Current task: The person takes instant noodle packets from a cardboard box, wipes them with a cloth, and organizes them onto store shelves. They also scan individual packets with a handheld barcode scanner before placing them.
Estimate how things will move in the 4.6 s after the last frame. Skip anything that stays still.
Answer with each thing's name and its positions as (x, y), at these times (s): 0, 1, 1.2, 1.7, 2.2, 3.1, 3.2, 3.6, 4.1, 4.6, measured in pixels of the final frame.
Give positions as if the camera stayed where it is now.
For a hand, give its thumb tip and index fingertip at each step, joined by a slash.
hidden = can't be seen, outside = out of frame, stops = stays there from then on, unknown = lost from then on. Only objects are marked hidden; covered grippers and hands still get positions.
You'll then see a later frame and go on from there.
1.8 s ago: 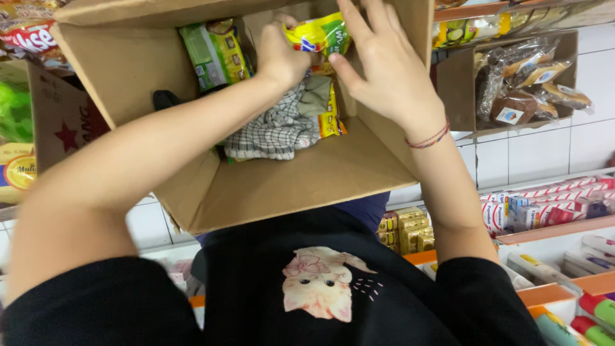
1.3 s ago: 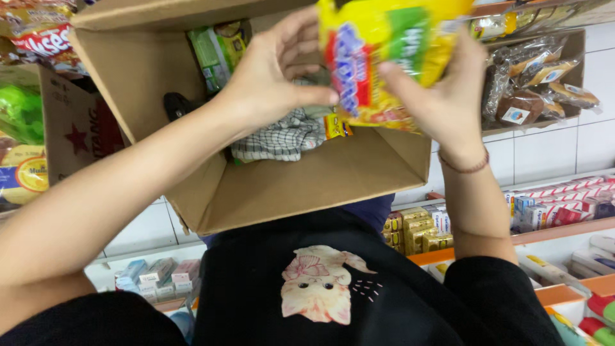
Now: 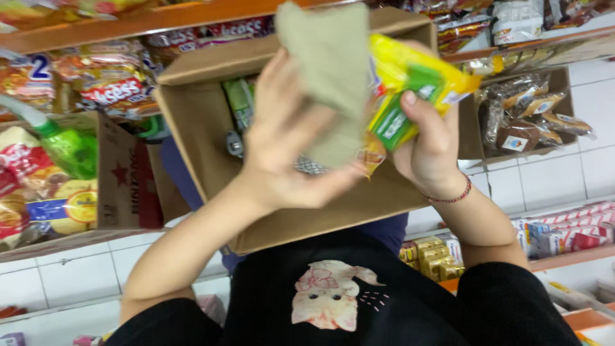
yellow Kari Ayam noodle packet: (408, 96) (363, 90) (327, 13) (455, 40) (349, 48) (411, 87) (402, 77) (363, 32) (367, 31) (499, 97)
olive green cloth: (327, 77) (325, 24) (357, 69) (332, 98) (285, 51) (338, 68) (345, 65) (360, 84) (355, 93) (367, 132)
left hand: (352, 155)/(331, 104) (351, 76)/(324, 15) (368, 120)/(379, 75) (331, 127)/(338, 96) (335, 121)/(317, 85) (355, 138)/(347, 104) (368, 135)/(370, 78) (372, 146)/(384, 98) (357, 143)/(382, 99) (364, 161)/(368, 137)
right hand: (407, 99)/(404, 53) (395, 79)/(355, 47) (424, 65)/(376, 34) (584, 36)/outside (455, 38)/(408, 11) (400, 81)/(380, 55) (399, 94)/(370, 75) (427, 76)/(376, 43) (435, 48)/(374, 32) (599, 63)/(561, 44)

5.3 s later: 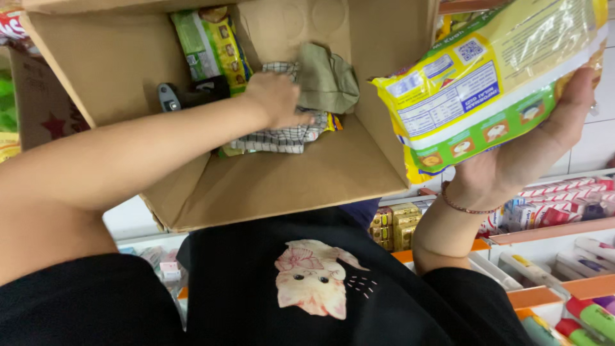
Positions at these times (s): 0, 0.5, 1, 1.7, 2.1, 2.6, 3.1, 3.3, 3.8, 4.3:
yellow Kari Ayam noodle packet: (490, 86) (480, 88) (543, 48) outside (466, 58) (378, 92) (388, 34) (454, 31) (392, 203) (459, 118)
black and white checkered cloth: (279, 125) (286, 117) (411, 215) (393, 184) (221, 104) (262, 191) (360, 187) (358, 128) (387, 96) (301, 90)
left hand: (306, 126)/(285, 96) (275, 121)/(276, 93) (375, 181)/(390, 75) (349, 159)/(371, 137) (242, 145)/(241, 97) (330, 191)/(302, 166) (344, 188)/(355, 188) (330, 157)/(326, 141) (331, 117)/(326, 98) (298, 120)/(298, 88)
right hand: (580, 86)/(549, 56) (580, 87)/(543, 54) (548, 92)/(518, 43) (532, 26)/outside outside (383, 113)/(364, 25) (460, 155)/(351, 41) (449, 146)/(352, 47) (446, 122)/(362, 23) (415, 187)/(475, 55)

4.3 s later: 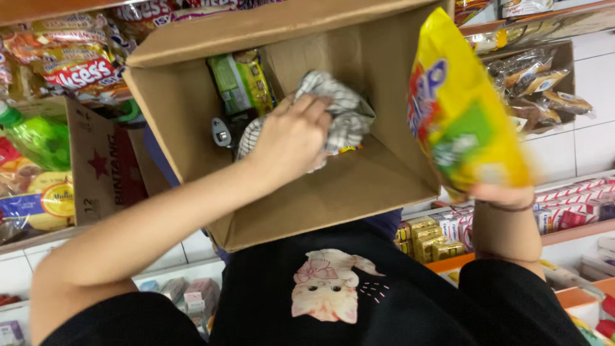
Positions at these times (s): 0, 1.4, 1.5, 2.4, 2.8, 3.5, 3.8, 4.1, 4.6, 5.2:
yellow Kari Ayam noodle packet: (459, 111) (345, 90) (347, 92) (450, 48) (420, 36) (419, 28) (383, 30) (386, 33) (382, 37) (393, 47)
black and white checkered cloth: (322, 115) (292, 114) stops
black handheld barcode scanner: (231, 131) (208, 140) (207, 140) (297, 113) (301, 84) (312, 110) (344, 178) (345, 180) (349, 181) (344, 169)
left hand: (321, 141)/(318, 115) (273, 132)/(266, 134) (260, 155)/(253, 143) (304, 180)/(300, 133) (351, 139)/(343, 112) (343, 169)/(328, 136) (334, 211)/(328, 170) (335, 214)/(327, 176) (338, 214)/(332, 175) (330, 207)/(325, 165)
right hand: (435, 174)/(460, 62) (370, 131)/(384, 87) (369, 132)/(387, 91) (465, 91)/(467, 45) (420, 103)/(412, 54) (442, 65)/(434, 24) (436, 57)/(423, 26) (436, 58)/(421, 27) (436, 58)/(415, 31) (442, 61)/(429, 32)

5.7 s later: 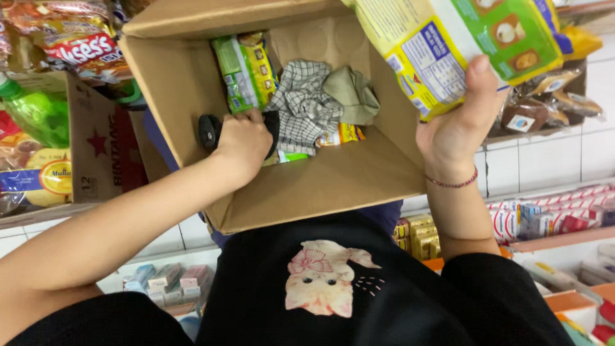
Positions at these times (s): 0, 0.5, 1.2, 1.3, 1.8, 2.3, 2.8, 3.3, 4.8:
yellow Kari Ayam noodle packet: (461, 38) (412, 25) (362, 60) (378, 70) outside hidden hidden hidden hidden
black handheld barcode scanner: (235, 130) (234, 104) stops
left hand: (249, 141)/(248, 129) (341, 147)/(329, 110) (336, 129)/(312, 60) (355, 151)/(332, 71) (536, 81)/outside unknown
right hand: (482, 66)/(482, 32) (423, 90)/(460, 45) (425, 125)/(514, 20) (424, 122)/(461, 30) outside unknown

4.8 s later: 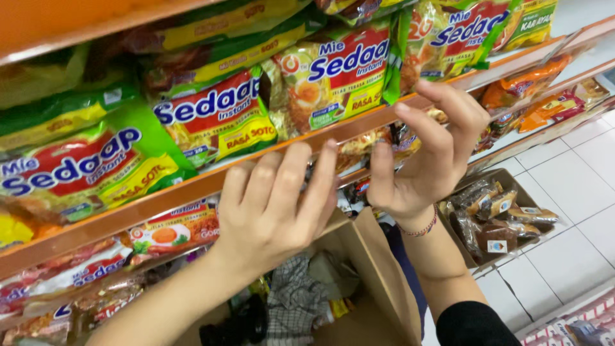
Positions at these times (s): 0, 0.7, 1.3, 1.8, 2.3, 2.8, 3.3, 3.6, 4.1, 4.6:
green Rasa Soto noodle packet: (250, 291) (250, 291) (250, 291) (228, 300) (283, 298) (328, 330) (410, 304) (411, 305) (399, 291) (323, 313)
olive green cloth: (332, 275) (332, 275) (332, 275) (332, 275) (332, 275) (336, 287) (341, 300) (331, 291) (289, 284) (258, 293)
left hand: (316, 171)/(325, 138) (256, 320)/(249, 310) (253, 325)/(262, 297) (245, 320)/(248, 303) (257, 323)/(256, 317) outside (327, 322)/(336, 298) (332, 316)/(334, 299) (265, 321)/(266, 291) outside
right hand: (376, 138)/(401, 107) (273, 296)/(259, 290) (268, 315)/(257, 311) (270, 313)/(255, 311) (282, 310)/(279, 307) (369, 341)/(350, 315) (430, 333)/(439, 304) (437, 331)/(452, 302) (429, 308)/(416, 276) (305, 336)/(286, 309)

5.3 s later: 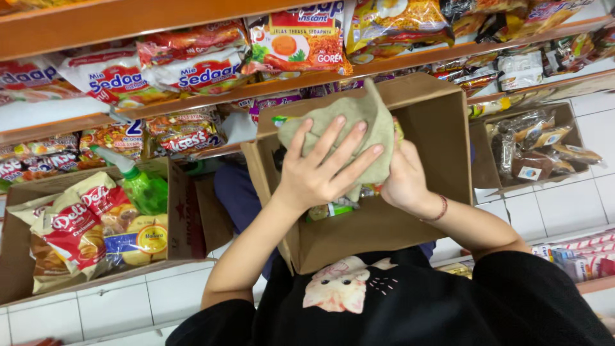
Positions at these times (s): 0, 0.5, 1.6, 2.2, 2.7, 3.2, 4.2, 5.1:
green Rasa Soto noodle packet: (392, 135) (368, 137) (348, 118) (381, 139) (441, 131) (468, 151) (500, 140) (408, 115)
olive green cloth: (346, 135) (299, 138) (366, 150) (334, 130) (372, 159) (316, 145) hidden (358, 134)
black and white checkered cloth: (346, 199) (346, 199) (346, 199) (346, 199) (346, 199) (346, 199) (384, 152) (428, 170)
left hand: (360, 164)/(379, 142) (307, 160)/(289, 108) (385, 189)/(394, 151) (373, 174)/(365, 132) (364, 188)/(382, 180) (331, 168)/(331, 153) (359, 156)/(388, 141) (426, 193)/(442, 176)
right hand: (392, 137)/(367, 128) (444, 118)/(400, 95) (400, 132)/(359, 129) (414, 118)/(363, 111) (521, 94)/(477, 93) (515, 138)/(486, 125) (530, 148)/(523, 126) (459, 142)/(422, 131)

